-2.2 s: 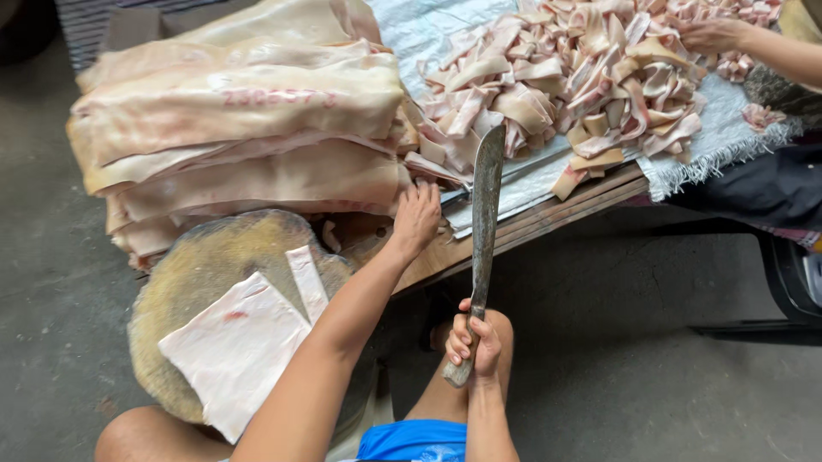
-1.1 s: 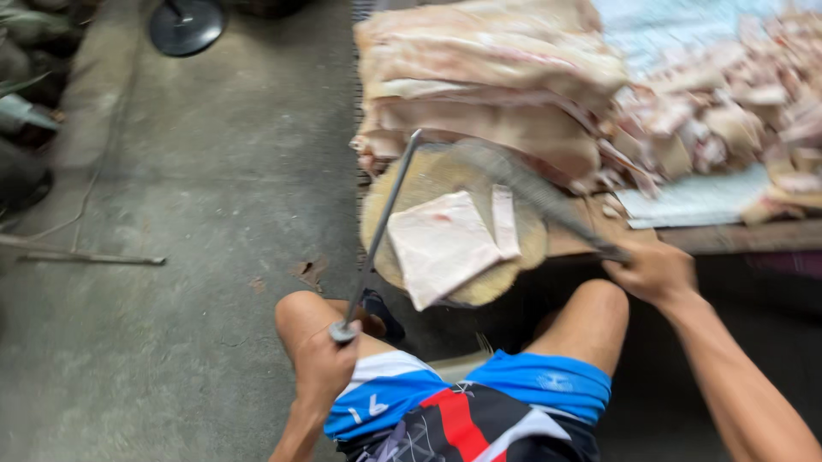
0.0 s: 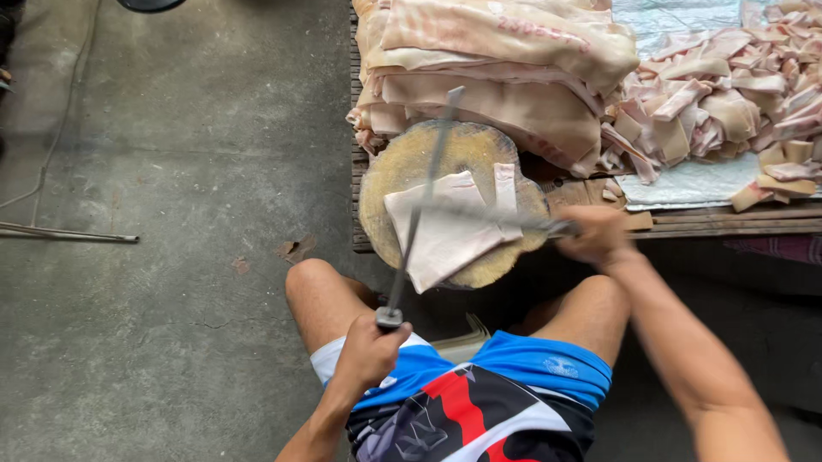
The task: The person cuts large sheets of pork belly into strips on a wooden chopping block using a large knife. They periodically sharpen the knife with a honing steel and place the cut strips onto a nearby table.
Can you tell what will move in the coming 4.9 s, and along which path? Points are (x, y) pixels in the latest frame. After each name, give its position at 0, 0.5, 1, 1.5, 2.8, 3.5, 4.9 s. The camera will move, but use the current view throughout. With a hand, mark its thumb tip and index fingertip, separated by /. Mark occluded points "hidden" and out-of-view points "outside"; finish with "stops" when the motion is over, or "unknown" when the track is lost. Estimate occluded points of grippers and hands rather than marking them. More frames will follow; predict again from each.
large machete-style knife: (482, 216) (416, 268) (392, 298) (421, 227) (435, 277) (499, 213) (340, 232)
honing steel with black handle: (419, 218) (450, 214) (472, 206) (427, 203) (427, 177) (432, 185) (463, 185)
left hand: (408, 328)/(397, 343) (416, 319)/(408, 331) (432, 318)/(428, 320) (391, 304)/(376, 305) (397, 274)/(391, 280) (399, 279)/(396, 282) (418, 278)/(401, 286)
right hand: (556, 233)/(549, 220) (516, 267)/(505, 256) (509, 273)/(503, 258) (497, 310)/(493, 301) (500, 372)/(500, 373) (544, 336)/(537, 333) (484, 257)/(486, 253)

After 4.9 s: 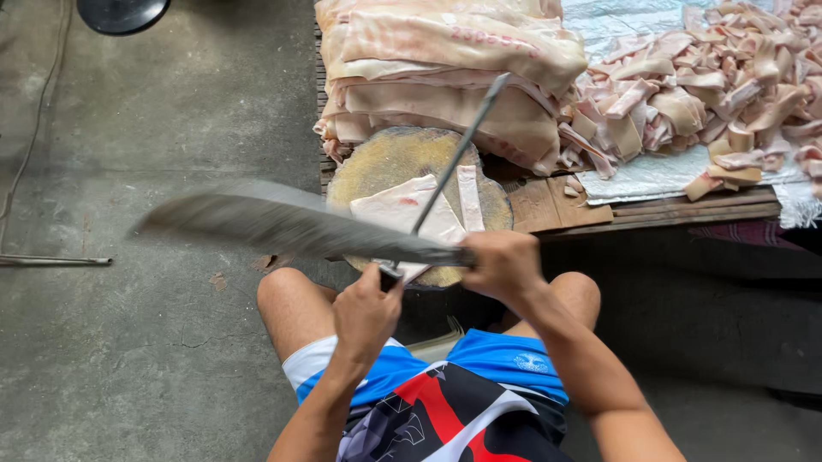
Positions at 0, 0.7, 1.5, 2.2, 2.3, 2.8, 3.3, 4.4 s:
large machete-style knife: (321, 234) (375, 217) (538, 121) (408, 179) (288, 281) (368, 210) (563, 134) (569, 226)
honing steel with black handle: (442, 184) (442, 175) (353, 204) (410, 209) (448, 200) (427, 191) (332, 244) (344, 231)
left hand: (401, 278)/(384, 286) (379, 283)/(366, 284) (333, 294)/(325, 294) (398, 309)/(393, 317) (428, 309)/(422, 325) (416, 293)/(410, 298) (355, 322)/(352, 343) (365, 273)/(367, 273)
right hand: (466, 254)/(467, 250) (494, 235)/(496, 227) (561, 218)/(564, 221) (499, 256)/(500, 250) (445, 288)/(451, 279) (481, 263)/(487, 254) (612, 215)/(619, 218) (556, 253)/(562, 267)

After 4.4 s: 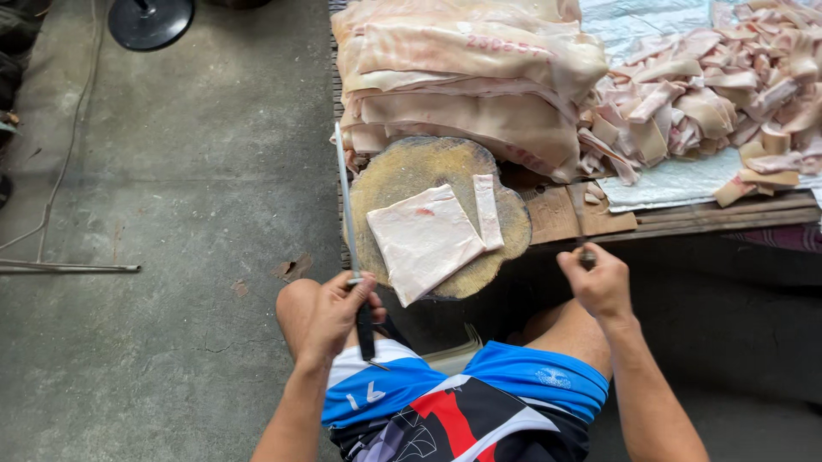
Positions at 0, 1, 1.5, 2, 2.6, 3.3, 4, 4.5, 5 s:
large machete-style knife: (578, 225) (352, 303) (366, 323) (357, 335) (431, 293) (631, 240) (497, 241) (465, 255) (519, 254)
honing steel with black handle: (351, 237) (448, 257) (460, 270) (466, 265) (477, 269) (607, 88) (599, 68) stops
left hand: (373, 278)/(375, 278) (438, 362)/(425, 344) (447, 362)/(437, 354) (452, 366)/(441, 357) (450, 366)/(438, 354) (580, 166)/(602, 181) (465, 206)/(519, 209) (433, 204)/(456, 193) (443, 194)/(453, 200)
right hand: (566, 253)/(572, 267) (482, 280)/(493, 276) (487, 299)/(500, 291) (488, 294)/(498, 287) (525, 291)/(537, 290) (592, 310)/(591, 323) (537, 320)/(543, 331) (534, 323)/(541, 333) (533, 321)/(538, 338)

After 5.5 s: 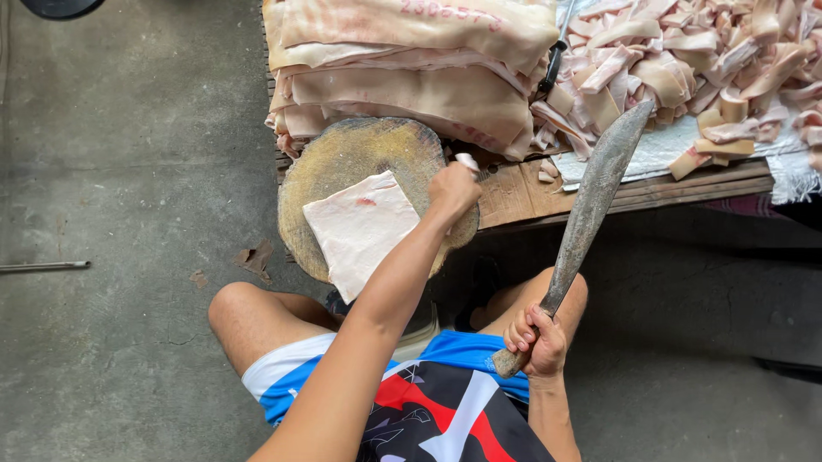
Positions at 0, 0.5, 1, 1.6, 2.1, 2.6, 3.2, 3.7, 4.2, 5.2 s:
large machete-style knife: (588, 216) (440, 228) (392, 201) (475, 151) (439, 192) (387, 196) (393, 211) (396, 214) (459, 171) (378, 227)
square piece of pork belly: (361, 231) (375, 231) (363, 237) (361, 238) (357, 236) (365, 237) (368, 234) (365, 231) (369, 231) (380, 235)
left hand: (476, 181)/(462, 177) (348, 229)/(308, 200) (336, 217)/(337, 212) (322, 216)/(324, 209) (327, 209)/(328, 200) (331, 212)/(331, 204) (334, 210)/(335, 210) (329, 206)/(332, 200) (335, 211)/(335, 208) (326, 255)/(328, 253)
right hand: (538, 308)/(535, 323) (458, 303)/(461, 316) (428, 295)/(429, 262) (446, 310)/(452, 278) (456, 289)/(460, 254) (428, 305)/(427, 267) (431, 295)/(428, 265) (431, 301)/(428, 270) (442, 349)/(463, 338) (409, 303)/(405, 274)

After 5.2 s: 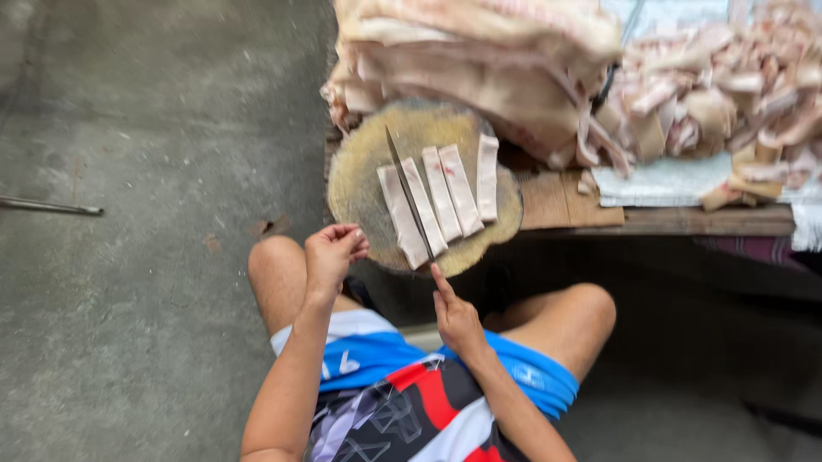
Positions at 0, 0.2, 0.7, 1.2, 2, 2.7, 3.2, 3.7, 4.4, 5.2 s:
large machete-style knife: (412, 205) (419, 216) (421, 205) (431, 195) (558, 215) (574, 210) (555, 214) (570, 202) (591, 211) (462, 166)
square piece of pork belly: (411, 214) (397, 219) (387, 212) (380, 212) (429, 186) hidden hidden hidden hidden hidden
long pork belly sheet: (485, 18) (485, 18) (485, 18) (485, 18) (485, 18) (474, 22) (463, 29) (456, 88) (447, 172) (420, 199)
left hand: (358, 228)/(359, 226) (384, 205)/(364, 182) (385, 209)/(380, 201) (389, 204)/(386, 202) (436, 179)/(419, 156) (523, 84)/(543, 35) (534, 46)/(534, 41) unknown
right hand: (434, 282)/(433, 253) (444, 279)/(443, 251) (448, 291)/(450, 260) (453, 265)/(454, 233) (546, 280)/(558, 258) (555, 272)/(567, 253) (545, 270)/(557, 250) (556, 265)/(568, 244) (566, 273)/(587, 251) (479, 262)/(484, 230)

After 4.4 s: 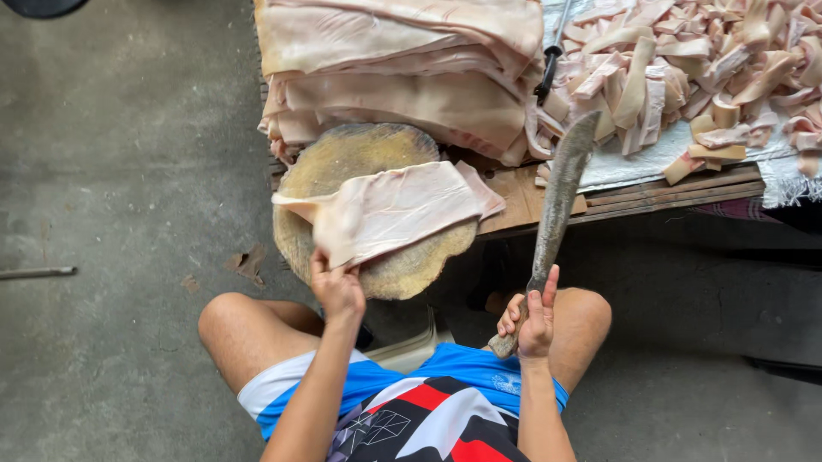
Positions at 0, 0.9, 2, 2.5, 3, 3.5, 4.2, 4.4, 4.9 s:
large machete-style knife: (554, 225) (412, 198) (420, 234) (395, 217) (419, 214) (403, 184) (393, 221) (397, 220) (389, 224)
long pork belly sheet: (392, 212) (373, 237) (370, 233) (376, 235) (369, 234) (368, 241) (341, 243) (333, 255) (336, 250)
left hand: (341, 241)/(324, 222) (308, 248)/(306, 236) (289, 244)/(291, 235) (307, 246)/(308, 238) (297, 245)/(297, 235) (305, 248)/(305, 239) (302, 243)/(302, 232) (299, 246)/(299, 236) (307, 246)/(302, 230)
right hand: (535, 293)/(554, 267) (442, 294)/(443, 261) (462, 319)/(458, 283) (430, 303)/(427, 272) (451, 321)/(442, 306) (450, 321)/(453, 281) (429, 308)/(428, 278) (434, 316)/(434, 280) (426, 313)/(424, 279)

